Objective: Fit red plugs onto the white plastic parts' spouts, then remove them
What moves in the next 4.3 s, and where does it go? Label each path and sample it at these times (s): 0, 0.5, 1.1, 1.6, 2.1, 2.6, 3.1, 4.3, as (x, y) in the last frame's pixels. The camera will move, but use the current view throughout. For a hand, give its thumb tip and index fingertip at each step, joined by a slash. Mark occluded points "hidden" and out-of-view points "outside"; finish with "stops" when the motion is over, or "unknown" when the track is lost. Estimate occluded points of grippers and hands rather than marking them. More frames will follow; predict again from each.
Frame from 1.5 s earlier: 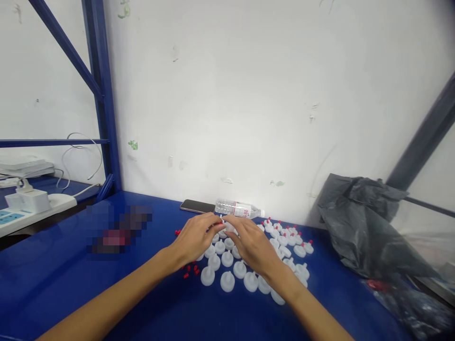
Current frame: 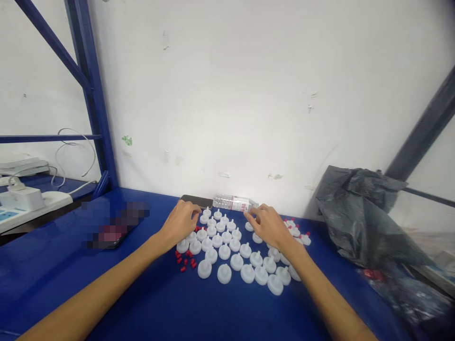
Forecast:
white plastic spout cap: hidden (233, 224) (241, 218) (237, 219) (235, 220) (225, 225) (222, 222) hidden
small red plug: hidden hidden hidden hidden (210, 212) (219, 222) hidden hidden
left hand: (204, 213)/(201, 211) (194, 220)/(191, 215) (196, 220)/(192, 215) (196, 222)/(193, 217) (212, 211)/(210, 210) (221, 220)/(221, 222) (216, 218)/(216, 228) (192, 221)/(191, 215)
right hand: (244, 219)/(247, 213) (231, 234)/(231, 225) (235, 221)/(236, 214) (231, 226)/(232, 219) (228, 227)/(227, 215) (223, 232)/(220, 222) (219, 235)/(215, 227) (224, 232)/(223, 218)

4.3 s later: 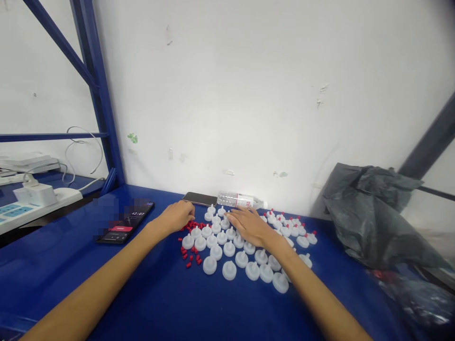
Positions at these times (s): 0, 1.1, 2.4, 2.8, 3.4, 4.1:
white plastic spout cap: hidden (234, 218) (225, 216) (221, 216) hidden hidden
left hand: (197, 218)/(195, 212) (202, 220)/(200, 215) (222, 216)/(217, 217) (224, 217)/(216, 224) (200, 218)/(199, 214) (203, 222)/(201, 217)
right hand: (228, 229)/(227, 215) (228, 223)/(229, 214) (219, 228)/(216, 219) unknown

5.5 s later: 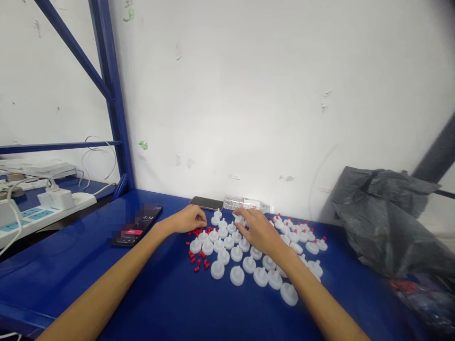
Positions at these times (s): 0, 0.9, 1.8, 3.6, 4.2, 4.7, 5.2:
small red plug: hidden (217, 211) (225, 218) hidden hidden hidden hidden
left hand: (210, 226)/(208, 221) (220, 214)/(218, 211) (227, 217)/(224, 217) (198, 225)/(198, 222) (204, 213)/(202, 211) (201, 227)/(200, 224) (204, 225)/(203, 221)

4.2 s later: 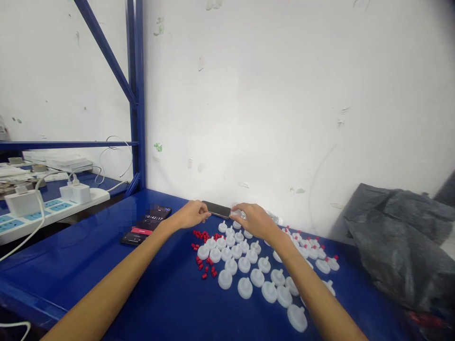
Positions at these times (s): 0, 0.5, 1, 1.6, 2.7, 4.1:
left hand: (212, 219)/(210, 216) (208, 232)/(207, 229) (211, 230)/(210, 226) (223, 215)/(222, 211) (227, 218)/(225, 218) (199, 232)/(199, 230)
right hand: (230, 220)/(231, 211) (229, 222)/(230, 216) (229, 225)/(229, 216) (226, 226)/(226, 214) (225, 219)/(224, 210) (260, 237)/(261, 233)

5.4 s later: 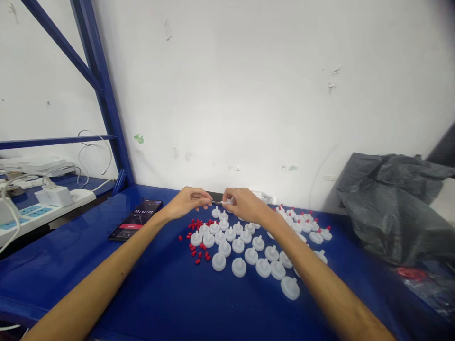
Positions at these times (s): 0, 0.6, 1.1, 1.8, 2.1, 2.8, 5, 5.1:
white plastic spout cap: (227, 203) (223, 205) (221, 200) (237, 198) (239, 211) hidden hidden hidden
small red plug: (211, 202) (216, 204) (216, 200) (230, 198) (234, 204) hidden hidden hidden
white plastic spout cap: (230, 209) (230, 209) (230, 209) (230, 209) (230, 209) hidden (218, 198) (218, 198)
small red plug: hidden hidden hidden hidden hidden (199, 203) (212, 197) (212, 197)
left hand: (212, 201)/(212, 200) (218, 205)/(216, 205) (219, 203)/(217, 205) (202, 212)/(201, 210) (193, 220)/(193, 218) (205, 205)/(203, 204) (218, 196)/(218, 197) (218, 197)/(218, 197)
right hand: (219, 207)/(222, 201) (216, 209)/(219, 201) (214, 206)/(216, 198) (228, 203)/(231, 197) (231, 209)/(233, 202) unknown

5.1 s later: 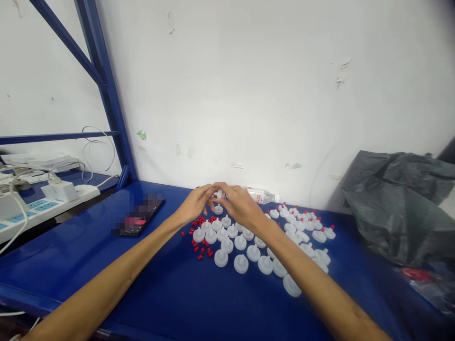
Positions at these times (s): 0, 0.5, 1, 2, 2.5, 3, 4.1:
white plastic spout cap: (220, 195) (231, 202) hidden hidden hidden hidden hidden
small red plug: hidden hidden (200, 219) (209, 195) (215, 198) hidden hidden
left hand: (221, 194)/(221, 194) (207, 207)/(206, 204) (201, 219)/(201, 216) (211, 195)/(212, 194) (217, 199)/(216, 199) (218, 205)/(216, 202) (212, 208)/(211, 201)
right hand: (217, 200)/(210, 189) (220, 203)/(223, 196) unknown

